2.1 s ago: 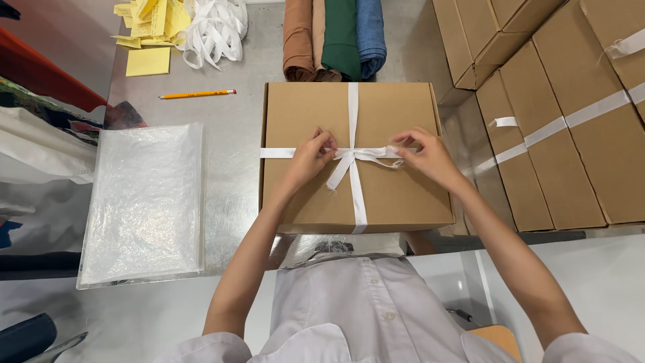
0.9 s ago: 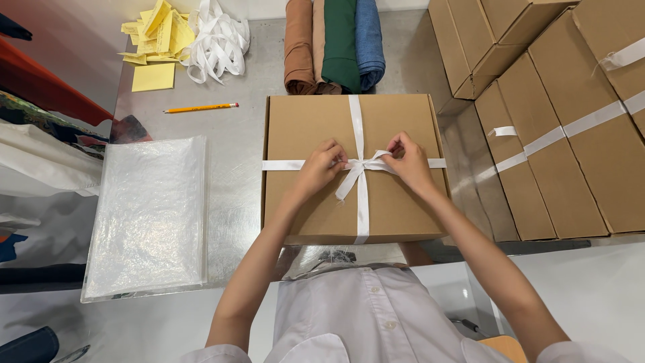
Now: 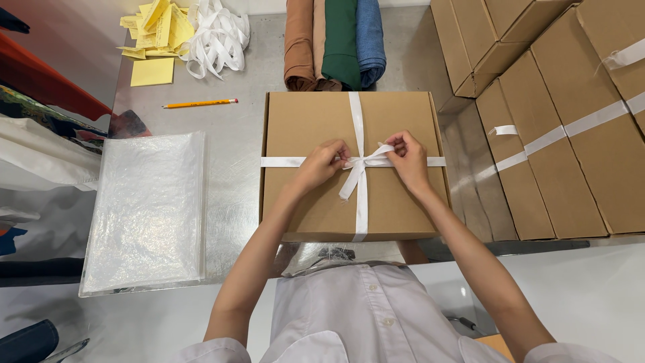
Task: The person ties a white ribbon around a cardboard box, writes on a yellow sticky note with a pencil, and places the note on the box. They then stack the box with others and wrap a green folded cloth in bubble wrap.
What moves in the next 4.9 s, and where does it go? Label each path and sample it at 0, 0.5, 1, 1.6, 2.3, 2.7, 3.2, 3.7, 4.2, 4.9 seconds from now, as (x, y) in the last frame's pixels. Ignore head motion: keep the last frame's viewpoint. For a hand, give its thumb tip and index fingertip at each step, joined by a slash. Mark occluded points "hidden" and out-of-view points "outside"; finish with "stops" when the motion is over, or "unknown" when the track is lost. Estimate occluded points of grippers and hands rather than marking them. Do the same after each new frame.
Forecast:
left hand: (348, 164)/(346, 157) (336, 155)/(336, 153) (327, 141)/(323, 147) (339, 150)/(336, 161) (330, 152)/(325, 162) (358, 163)/(351, 159) (358, 167)/(354, 161) (332, 159)/(329, 156) (316, 182)/(311, 176) (56, 182)/(70, 181)
right hand: (386, 151)/(388, 141) (387, 154)/(388, 145) (396, 168)/(407, 146) (385, 149)/(390, 151) (391, 148)/(396, 155) (391, 169)/(396, 165) (376, 177)/(384, 178) (392, 160)/(402, 160) (403, 165)/(405, 160) (240, 107)/(244, 101)

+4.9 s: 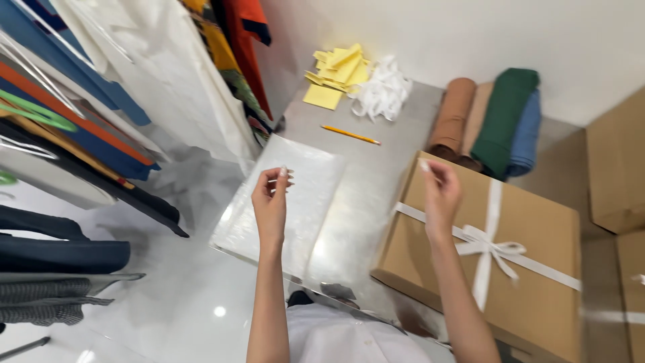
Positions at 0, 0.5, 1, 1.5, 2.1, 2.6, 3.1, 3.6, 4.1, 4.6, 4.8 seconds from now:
yellow pencil: (351, 134) (351, 134) (351, 134) (351, 137) (323, 106) (374, 98) (378, 112) (375, 112) (369, 108) (369, 104) (389, 129)
yellow sticky note with handwriting: hidden hidden hidden hidden hidden hidden hidden (340, 65) (343, 67) (352, 90) (361, 112)
folded yellow paper strip: (345, 56) (345, 56) (345, 56) (345, 56) (345, 56) (345, 56) (345, 56) (322, 52) hidden hidden hidden
left hand: (285, 170)/(287, 172) (246, 127)/(251, 132) (267, 122)/(272, 125) (279, 125)/(283, 129) (327, 99)/(331, 108) (342, 89)/(339, 77) (342, 82)/(335, 76) (338, 77)/(335, 76) (339, 80)/(335, 77) (343, 110)/(339, 110) (346, 127)/(340, 131)
right hand: (423, 166)/(427, 162) (346, 167)/(352, 152) (357, 158)/(369, 138) (368, 156)/(369, 151) (347, 119)/(347, 118) (393, 107)/(382, 108) (393, 114)/(385, 123) (391, 116)/(383, 122) (387, 116)/(379, 108) (344, 107)/(356, 114) (373, 121)/(383, 137)

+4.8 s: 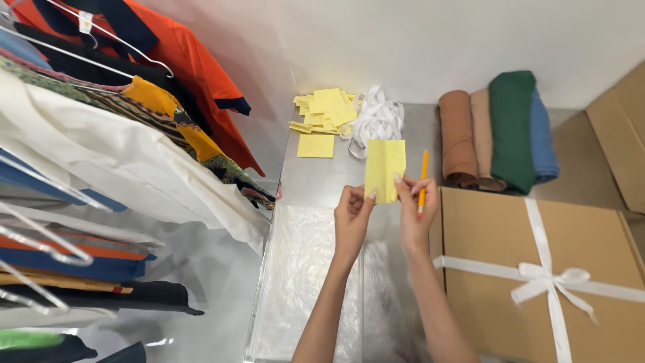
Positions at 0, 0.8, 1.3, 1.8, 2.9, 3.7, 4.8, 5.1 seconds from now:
yellow pencil: (422, 185) (622, 321) outside outside outside outside outside outside
yellow sticky note with handwriting: (385, 171) (557, 272) (622, 343) outside (606, 276) (613, 291) (613, 292) (597, 287)
left hand: (373, 194)/(368, 198) (559, 303)/(543, 276) (599, 330)/(581, 307) outside (611, 292)/(608, 270) (631, 299)/(622, 282) (587, 277)/(590, 277) (577, 281)/(584, 284)
right hand: (400, 178)/(416, 193) (562, 340)/(600, 353) outside outside (620, 261)/outside (629, 266)/outside (614, 268)/outside (619, 259)/outside

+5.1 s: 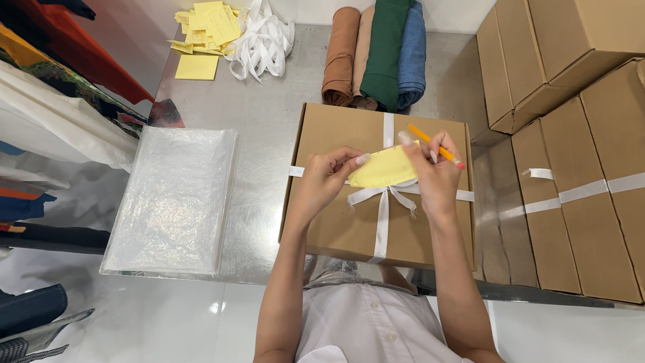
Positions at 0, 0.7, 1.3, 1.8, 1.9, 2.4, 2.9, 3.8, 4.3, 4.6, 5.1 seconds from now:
yellow pencil: (435, 146) (433, 144) (446, 155) (437, 154) (437, 153) (437, 144) (441, 144) (455, 142) (451, 147) (449, 147) (455, 136)
yellow sticky note with handwriting: (384, 167) (380, 166) (396, 142) (385, 143) (386, 143) (390, 150) (397, 169) (398, 162) (390, 160) stops
left hand: (362, 160)/(368, 163) (359, 158)/(362, 161) (382, 169)/(372, 152) (378, 162)/(363, 154) (374, 162)/(358, 151) (386, 166)/(390, 147) (382, 165)/(396, 159) (371, 146)/(395, 151) (376, 154)/(372, 145) (369, 146)/(368, 139) (371, 157)/(364, 142)
right hand: (409, 142)/(432, 154) (404, 130)/(421, 152) (409, 154)/(433, 151) (397, 149)/(424, 152) (397, 148)/(425, 152) (391, 153)/(427, 153) (416, 147)/(440, 152) (420, 147)/(449, 152) (427, 163)/(447, 157) (413, 150)/(438, 154) (406, 156)/(439, 154)

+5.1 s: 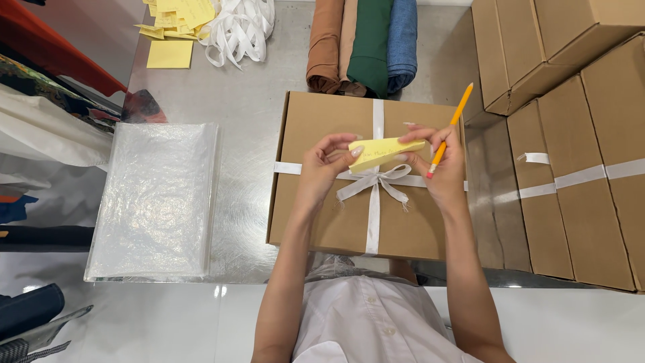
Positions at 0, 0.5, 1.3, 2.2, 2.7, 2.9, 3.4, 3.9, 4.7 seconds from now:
yellow pencil: (450, 129) (474, 132) (469, 135) (456, 123) (463, 129) (437, 138) (411, 139) (396, 118) (381, 102)
yellow sticky note with handwriting: (384, 153) (402, 147) (389, 142) (390, 139) (382, 141) (378, 145) (357, 145) (338, 141) (334, 130)
left hand: (360, 154)/(353, 136) (368, 159)/(373, 149) (359, 143)/(358, 151) (368, 149)/(363, 146) (362, 147)/(346, 154) (364, 153)/(336, 141) (357, 148)/(343, 138) (334, 151)/(325, 137) (316, 137)/(308, 128)
right hand: (397, 152)/(433, 149) (428, 130)/(461, 147) (420, 127)/(449, 141) (405, 132)/(441, 142) (395, 126)/(433, 136) (388, 132)/(425, 139) (363, 136)/(401, 141) (356, 128)/(383, 132) (405, 107)/(382, 109)

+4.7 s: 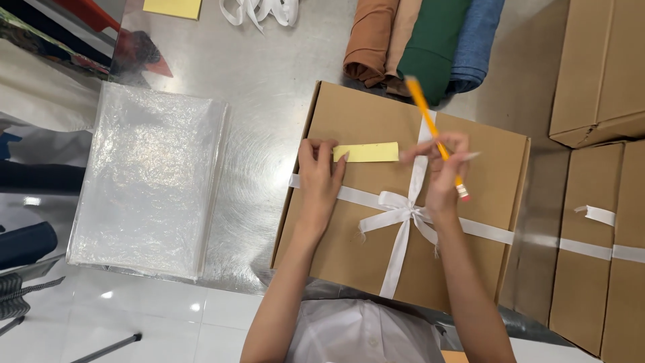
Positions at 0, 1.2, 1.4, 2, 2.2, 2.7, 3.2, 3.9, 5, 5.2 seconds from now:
yellow pencil: (437, 138) (407, 160) (408, 147) (403, 148) (403, 151) (404, 151) (404, 154) (407, 150) (418, 145) (415, 150)
left hand: (342, 156)/(336, 145) (332, 180)/(343, 166) stops
right hand: (472, 159)/(435, 144) (337, 135)/(352, 137) (347, 138)/(358, 150) (345, 141)/(356, 155) (344, 138)/(355, 154) (346, 141)/(356, 155) (350, 141)/(358, 155) (350, 138)/(359, 155) (360, 138)/(367, 151) (357, 138)/(365, 152)

